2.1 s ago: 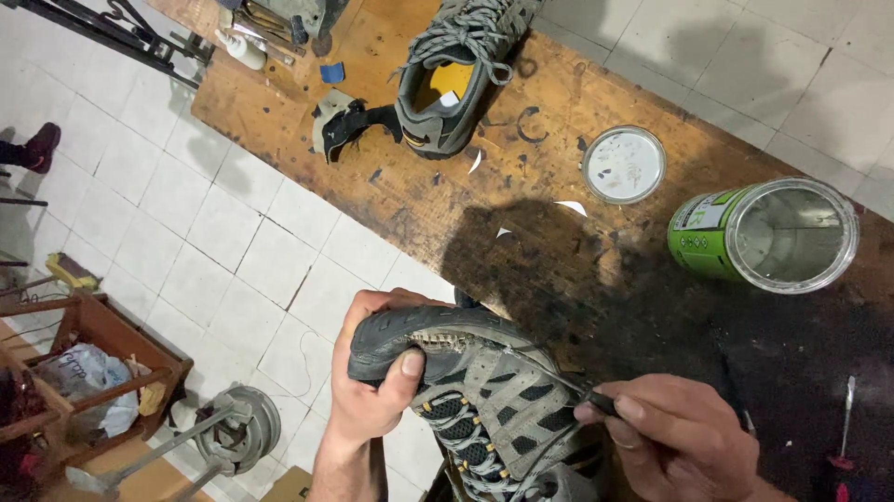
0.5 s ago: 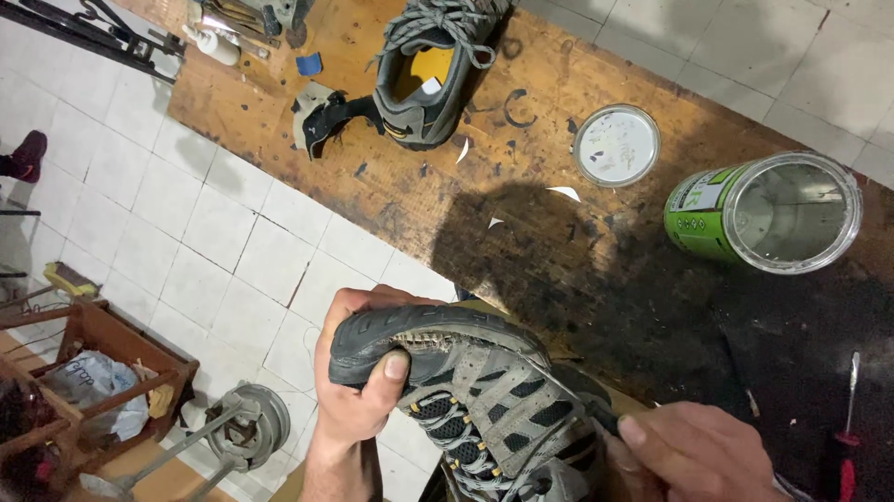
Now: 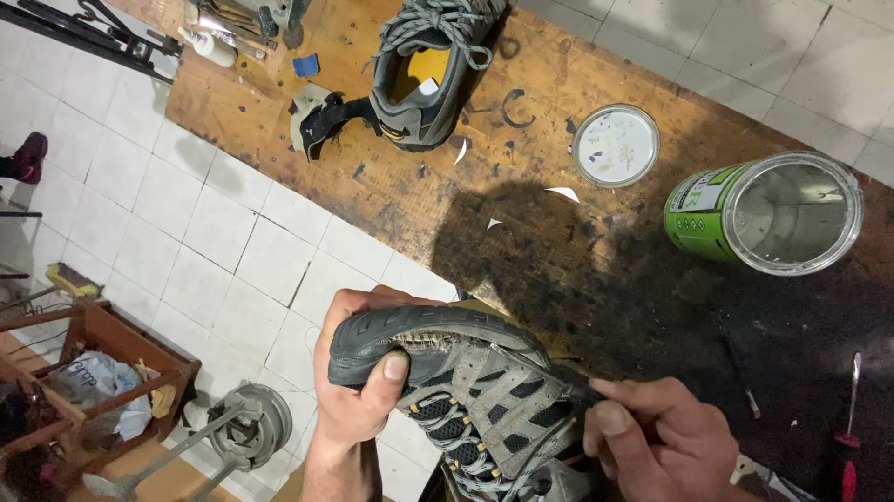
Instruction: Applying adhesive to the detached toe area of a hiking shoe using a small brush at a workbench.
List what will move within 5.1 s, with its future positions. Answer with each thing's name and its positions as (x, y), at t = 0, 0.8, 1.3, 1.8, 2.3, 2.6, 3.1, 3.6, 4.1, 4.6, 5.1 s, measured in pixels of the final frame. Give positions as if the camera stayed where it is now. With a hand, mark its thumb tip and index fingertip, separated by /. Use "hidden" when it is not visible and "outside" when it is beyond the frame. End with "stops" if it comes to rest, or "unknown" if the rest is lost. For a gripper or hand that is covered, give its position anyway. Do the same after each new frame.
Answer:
gray hiking shoe with split toe seam: (468, 395) (473, 398) (473, 401) (472, 403) (473, 405) (474, 407) (475, 407) (479, 409) (481, 410) (478, 402) (461, 390)
thin metal tool with dark handle: (555, 378) (561, 385) (569, 394) (569, 396) (566, 395) (585, 407) (569, 407) (580, 415) (577, 412) (614, 400) (651, 400)
left hand: (403, 357)/(392, 313) (407, 360)/(393, 315) (411, 361)/(398, 316) (408, 364)/(396, 321) (410, 364)/(399, 318) (408, 365)/(397, 315) (411, 362)/(400, 318) (413, 368)/(400, 322) (415, 367)/(401, 318) (411, 364)/(394, 317) (397, 338)/(401, 299)
right hand: (609, 416)/(604, 389) (615, 405)/(610, 430) (621, 407)/(618, 435) (622, 414)/(626, 444) (619, 424)/(623, 443) (649, 443)/(646, 451) (618, 438)/(625, 464) (641, 448)/(643, 464) (630, 440)/(632, 457) (652, 423)/(646, 416) (668, 459)/(632, 416)

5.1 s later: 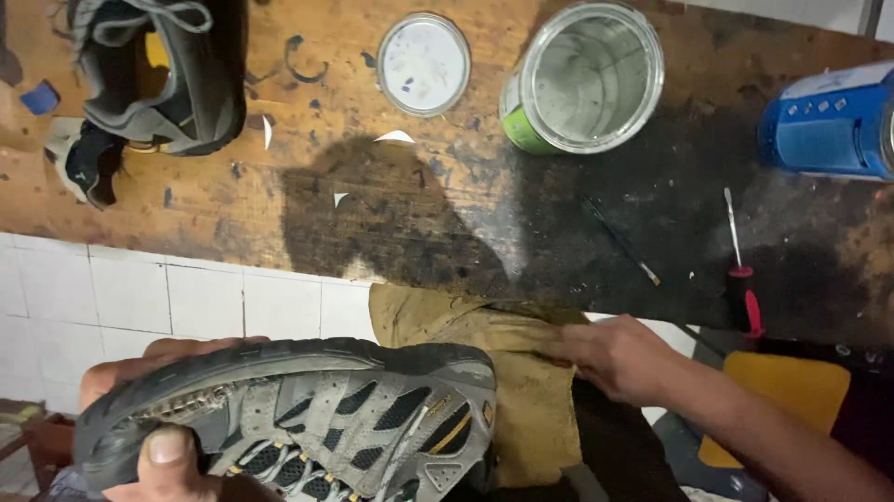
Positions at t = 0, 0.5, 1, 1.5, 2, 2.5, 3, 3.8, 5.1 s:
gray hiking shoe with split toe seam: (300, 421) (305, 418) (278, 418) (258, 413) (243, 414) (246, 410) (260, 407) (282, 449) (264, 442)
thin metal tool with dark handle: (526, 330) (559, 314) (592, 299) (528, 241) (515, 223) (527, 250) (538, 276) (573, 304) (381, 373)
left hand: (176, 414)/(195, 358) (182, 411)/(190, 362) (135, 432)/(147, 374) (90, 444)/(87, 384) (74, 440)/(77, 381) (79, 435)/(80, 375) (85, 424)/(80, 358) (87, 453)/(97, 391) (111, 452)/(98, 390)
right hand: (582, 367)/(538, 342) (557, 336)/(572, 354) (621, 293)/(591, 282) (547, 256)/(520, 281) (528, 235)/(501, 231) (523, 243)/(505, 234) (543, 252)/(483, 220) (564, 322)/(547, 322) (425, 404)/(426, 389)

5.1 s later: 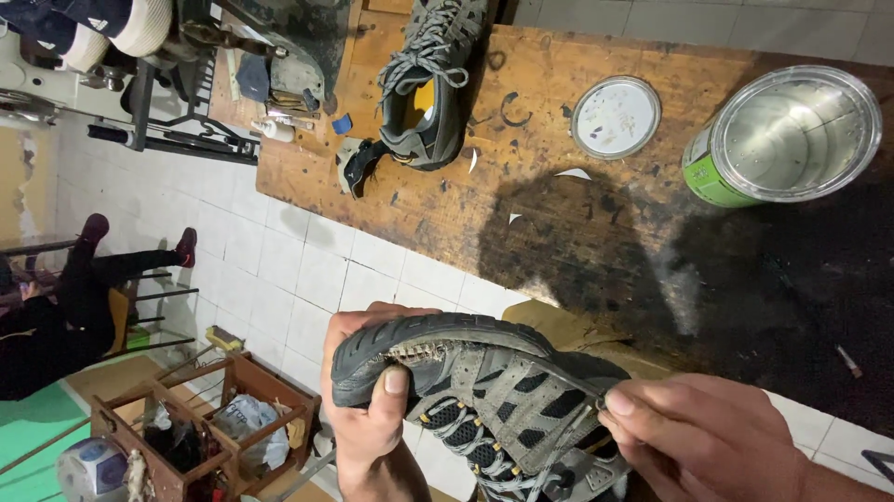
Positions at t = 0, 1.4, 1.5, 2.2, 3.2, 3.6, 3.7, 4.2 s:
gray hiking shoe with split toe seam: (489, 400) (506, 391) (506, 392) (531, 369) (539, 373) (525, 362) (525, 358) (542, 359)
thin metal tool with dark handle: (570, 382) (718, 313) (711, 305) (657, 267) (661, 281) stops
small dark-handled brush: (819, 322) (819, 322) (819, 322) (819, 322) outside outside outside outside
left hand: (402, 368)/(392, 327) (425, 347)/(410, 313) (430, 346)/(414, 311) (459, 296)/(452, 280) (479, 303)/(470, 273) (465, 282)/(467, 258) (464, 282)/(463, 256) (479, 301)/(472, 281)
right hand: (609, 423)/(625, 404) (748, 352)/(768, 335) (734, 346)/(748, 327) (678, 306)/(667, 283) (839, 348)/(845, 319) outside outside outside

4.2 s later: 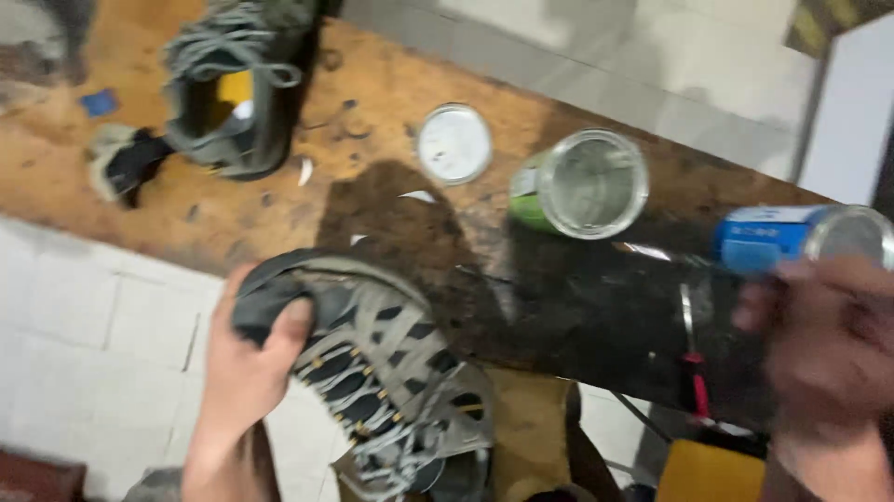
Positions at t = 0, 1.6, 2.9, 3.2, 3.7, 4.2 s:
small dark-handled brush: (705, 264) (671, 353) (441, 336) (443, 339) (430, 350) (458, 359)
left hand: (302, 312)/(293, 289) (319, 316)/(298, 273) (336, 325)/(306, 277) stops
right hand: (802, 277)/(786, 275) (698, 427)/(662, 389) (495, 350)/(474, 342) (495, 367)/(477, 352) (470, 393)/(460, 371) (512, 402)/(492, 382)

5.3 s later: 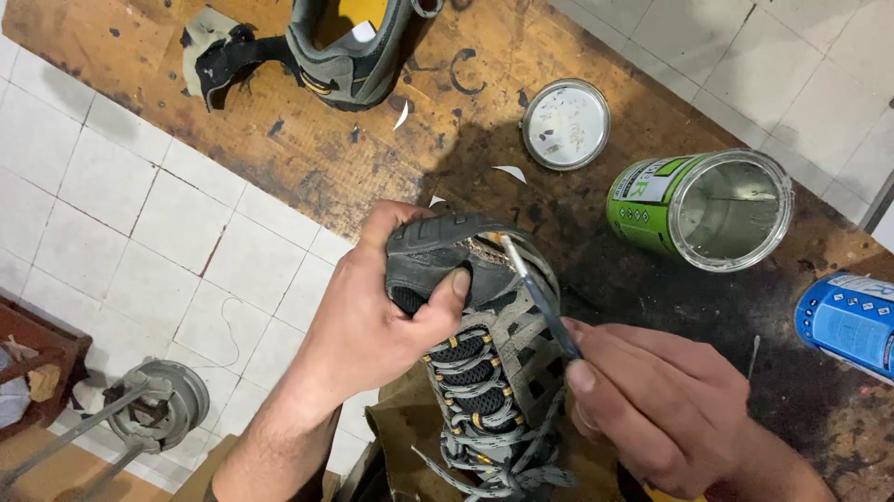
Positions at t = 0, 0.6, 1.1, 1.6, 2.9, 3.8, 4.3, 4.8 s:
gray hiking shoe with split toe seam: (475, 349) (474, 347) (475, 346) (475, 350) (477, 352) (485, 352) (477, 333) (492, 354)
small dark-handled brush: (562, 337) (575, 340) (576, 340) (551, 333) (605, 326) (576, 322) (690, 310) (711, 337)
left hand: (456, 291)/(433, 230) (454, 290)/(435, 234) (453, 291)/(434, 233) (455, 293)/(437, 235) (452, 294)/(439, 235) (452, 289)/(442, 232) (445, 241)/(432, 206) (432, 293)/(435, 222)
right hand: (567, 395)/(582, 374) (587, 394)/(601, 374) (588, 390)/(601, 373) (559, 406)/(574, 378) (647, 327)/(637, 323) (602, 335)/(611, 328) (759, 334)/(671, 319) (723, 370)/(724, 377)

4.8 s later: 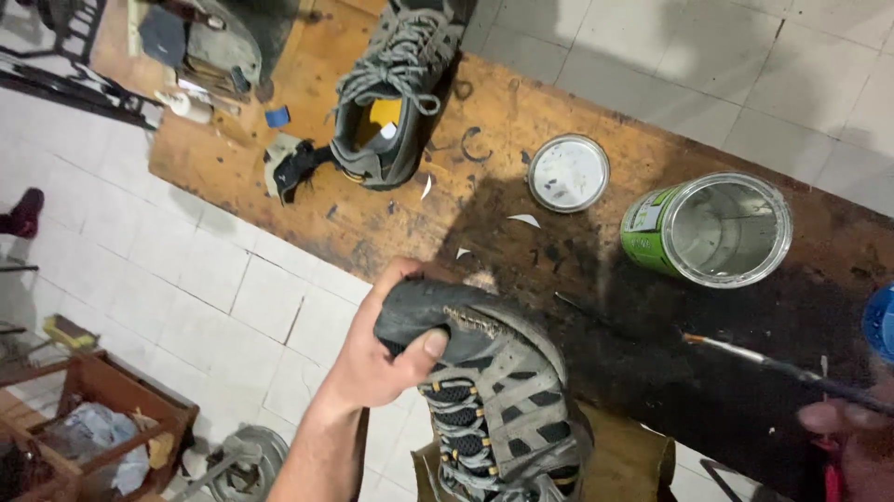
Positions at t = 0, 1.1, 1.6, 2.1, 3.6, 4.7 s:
gray hiking shoe with split toe seam: (496, 393) (482, 367) (477, 386) (476, 392) (487, 386) (486, 378)
small dark-handled brush: (796, 374) (781, 241) (709, 325) (635, 410) (564, 390) (543, 383)
right hand: (820, 412)/(823, 421) (791, 243)/(788, 233) unknown

